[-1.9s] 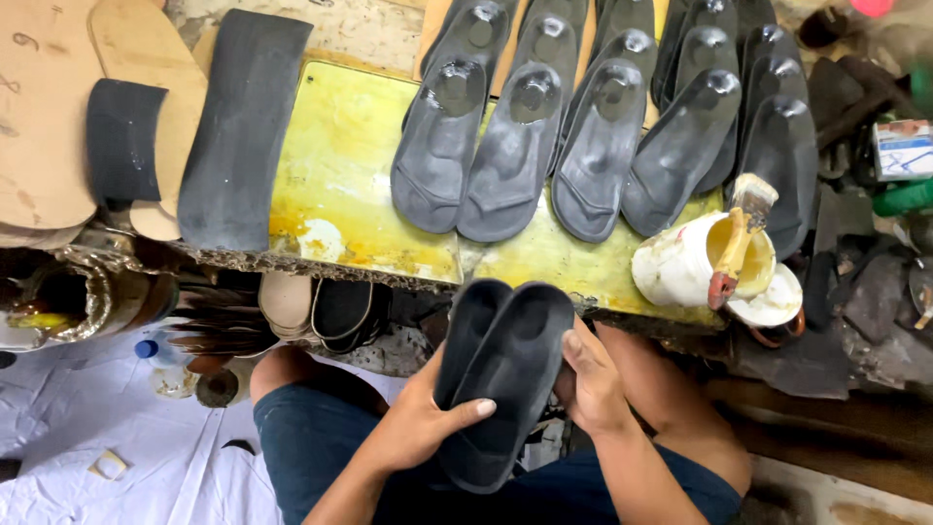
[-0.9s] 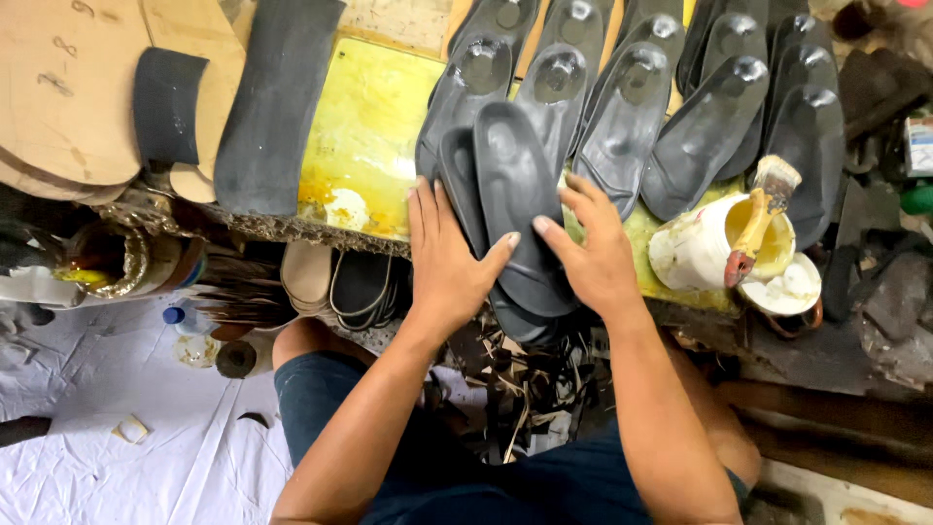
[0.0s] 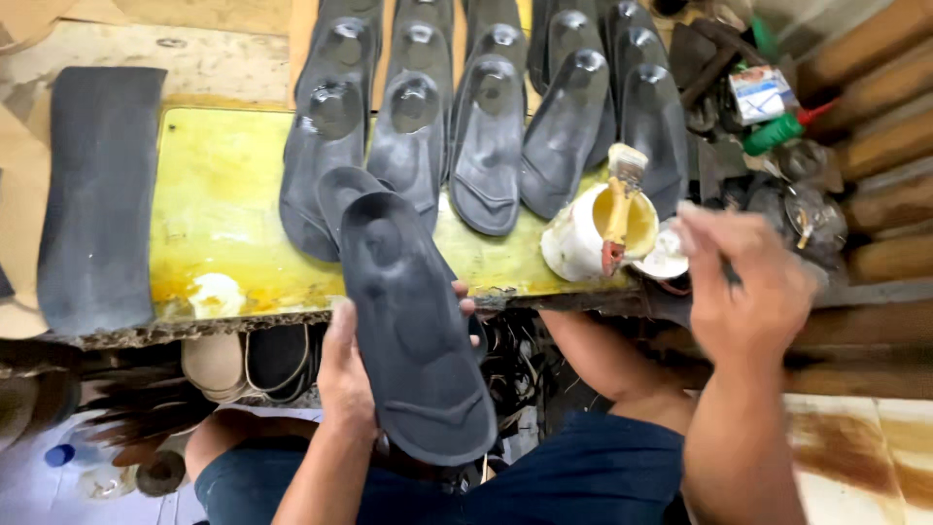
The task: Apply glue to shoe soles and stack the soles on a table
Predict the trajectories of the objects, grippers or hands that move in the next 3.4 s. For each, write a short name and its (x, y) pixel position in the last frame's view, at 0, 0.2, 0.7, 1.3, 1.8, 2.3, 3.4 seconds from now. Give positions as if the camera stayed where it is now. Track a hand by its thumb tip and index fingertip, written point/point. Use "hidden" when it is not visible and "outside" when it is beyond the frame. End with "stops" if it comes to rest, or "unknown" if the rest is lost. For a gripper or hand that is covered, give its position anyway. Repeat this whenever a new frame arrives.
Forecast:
black shoe sole: (414, 330) (457, 345) (504, 329) (493, 332) (500, 331) (519, 325) (489, 329)
wooden-handled glue brush: (620, 209) (615, 212) (738, 179) (562, 306) (718, 186) (655, 257) (569, 257)
left hand: (361, 300)/(447, 278) (378, 289)/(481, 289) (473, 285)/(521, 293) (469, 292)/(503, 287) (461, 288)/(507, 288) (494, 289)/(528, 283) (463, 281)/(500, 280)
right hand: (692, 225)/(693, 214) (650, 192)/(619, 183) (741, 183)/(750, 164) (549, 281)/(558, 265) (668, 209)/(688, 191) (636, 274)/(643, 248) (560, 252)/(565, 235)

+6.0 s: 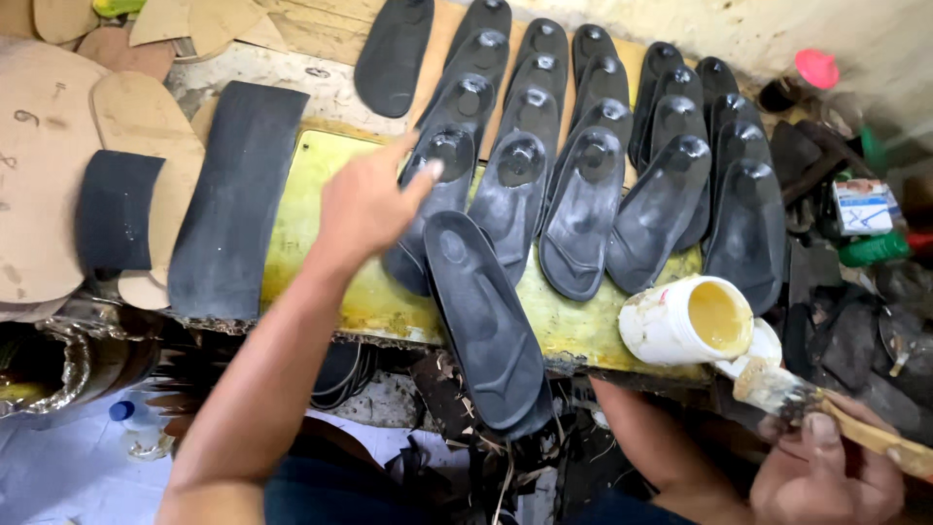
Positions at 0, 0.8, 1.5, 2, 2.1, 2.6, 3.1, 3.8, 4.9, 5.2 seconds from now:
black shoe sole: (483, 318) (469, 292) (473, 379) (569, 397) (572, 406) (539, 395) (523, 382) (508, 366) (336, 158) (392, 96)
wooden-handled glue brush: hidden (641, 402) (797, 337) (748, 392) (683, 363) (611, 370) (636, 300) (582, 315) (721, 451) (721, 454)
left hand: (432, 152)/(403, 115) (425, 254)/(422, 269) (439, 351)/(437, 314) (523, 327)/(576, 341) (535, 327)/(569, 330) (527, 295)/(567, 318) (511, 272)/(560, 311) (486, 262)/(529, 296) (323, 186)/(326, 137) (399, 102)/(350, 53)

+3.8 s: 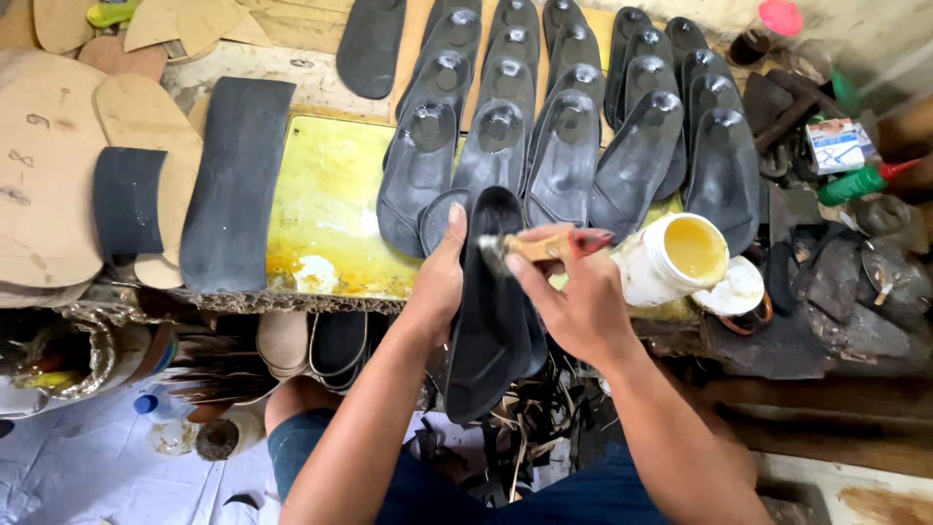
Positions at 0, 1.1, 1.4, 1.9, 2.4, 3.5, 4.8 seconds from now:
black shoe sole: (485, 309) (307, 129) (362, 80) stops
black shoe sole: (440, 222) (440, 222) (440, 222) (440, 222) (502, 287) (506, 246) (88, 240)
wooden-handled glue brush: (542, 246) (682, 359) (695, 378) (685, 377) (570, 342) (822, 242) (783, 330)
left hand: (455, 213)/(501, 246) (297, 155)/(296, 111) (369, 84)/(319, 43) (397, 127)/(362, 81) (449, 297)/(452, 243) (541, 284)/(507, 212) (247, 395)/(134, 310)
right hand: (516, 266)/(520, 252) (635, 364)/(652, 345) (650, 380)/(675, 350) (652, 371)/(667, 341) (527, 358)/(544, 324) (790, 235)/(781, 233) (812, 330)/(780, 317)

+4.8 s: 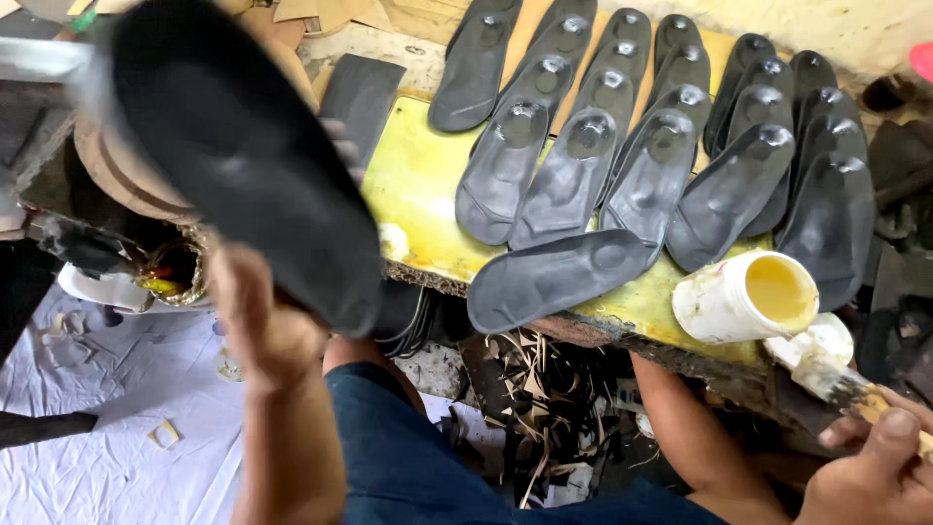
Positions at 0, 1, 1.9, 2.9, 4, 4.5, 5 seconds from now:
black shoe sole: (241, 163) (552, 367) (532, 356) (529, 335) (448, 127) stops
black shoe sole: (558, 279) (558, 279) (558, 279) (558, 279) (548, 278) (371, 324) (460, 330)
wooden-handled glue brush: (867, 401) (814, 385) (605, 317) (674, 291) (691, 422) (769, 462) (841, 455)
left hand: (327, 324)/(259, 229) (522, 317)/(594, 325) (514, 311)/(548, 299) (497, 269)/(534, 264) (581, 327)/(586, 248) (481, 347)/(493, 303) (484, 382)/(503, 347)
right hand: (905, 408)/(868, 387) (847, 395)/(798, 371) (602, 306)/(592, 328) (669, 281)/(638, 308) (690, 415)/(668, 401) (771, 451)/(741, 436) (834, 443)/(810, 417)

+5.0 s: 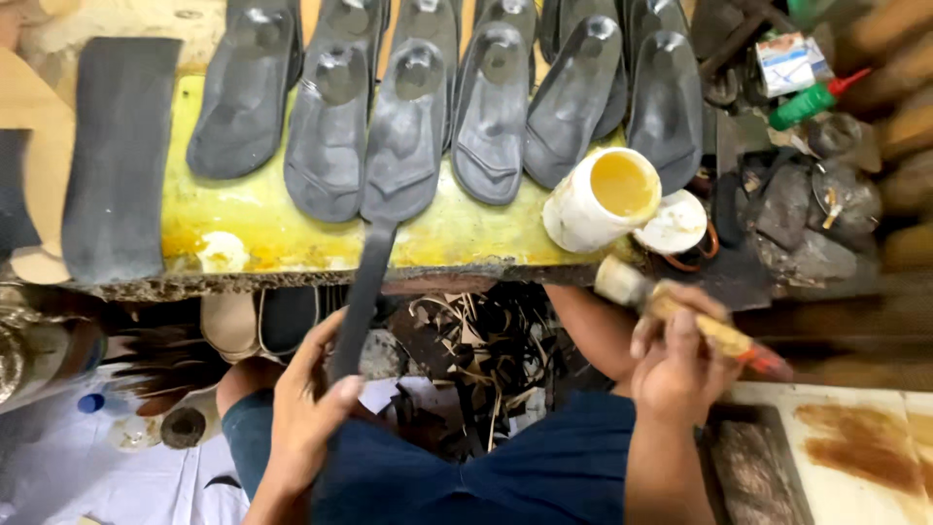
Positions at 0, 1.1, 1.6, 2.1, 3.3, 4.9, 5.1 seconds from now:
black shoe sole: (359, 314) (445, 335) (426, 330) (435, 321) (242, 148) (233, 170) (233, 170)
wooden-handled glue brush: (692, 319) (530, 262) (497, 274) (520, 239) (641, 316) hidden (658, 212)
round glue jar lid: (672, 222) (672, 222) (672, 222) (672, 222) (672, 222) (748, 152) (600, 177)
left hand: (344, 373)/(373, 324) (423, 315)/(421, 261) (406, 310)/(419, 260) (408, 306)/(416, 259) (176, 118)/(176, 87) (598, 250)/(564, 168) (595, 253)/(569, 170)
right hand: (684, 311)/(664, 294) (514, 245)/(512, 250) (463, 284)/(458, 264) (505, 229)/(497, 270) (656, 306)/(634, 313) (726, 171)/(733, 156) (613, 222)/(631, 200)

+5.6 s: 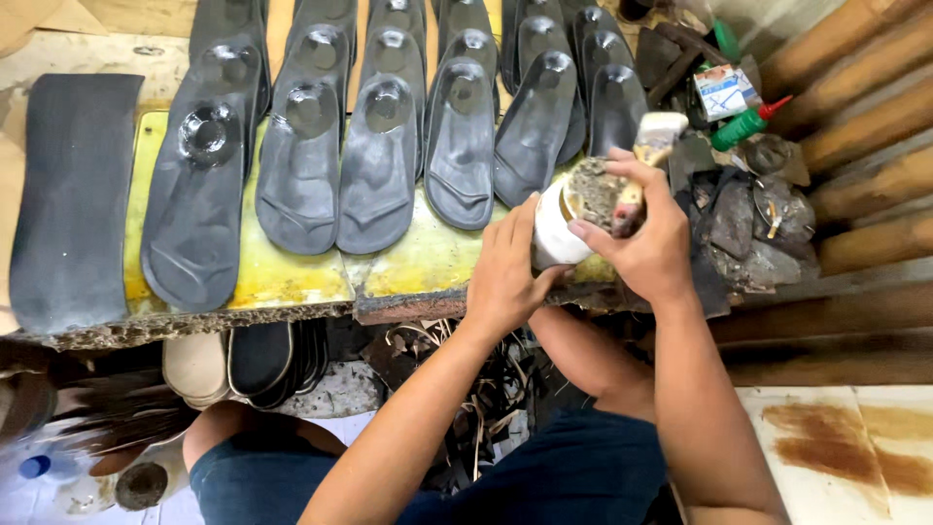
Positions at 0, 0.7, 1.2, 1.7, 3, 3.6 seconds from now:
wooden-handled glue brush: (641, 175) (617, 178) (674, 81) (618, 194) (601, 210) (601, 204)
left hand: (568, 270)/(535, 193) (571, 270)/(542, 196) (569, 271)/(542, 198) (570, 272)/(541, 201) (336, 478)/(327, 447) (349, 460)/(345, 434)
right hand: (563, 225)/(602, 170) (567, 248)/(584, 193) (601, 118)/(638, 95) (594, 233)/(620, 170) (559, 241)/(603, 182) (560, 243)/(614, 180)

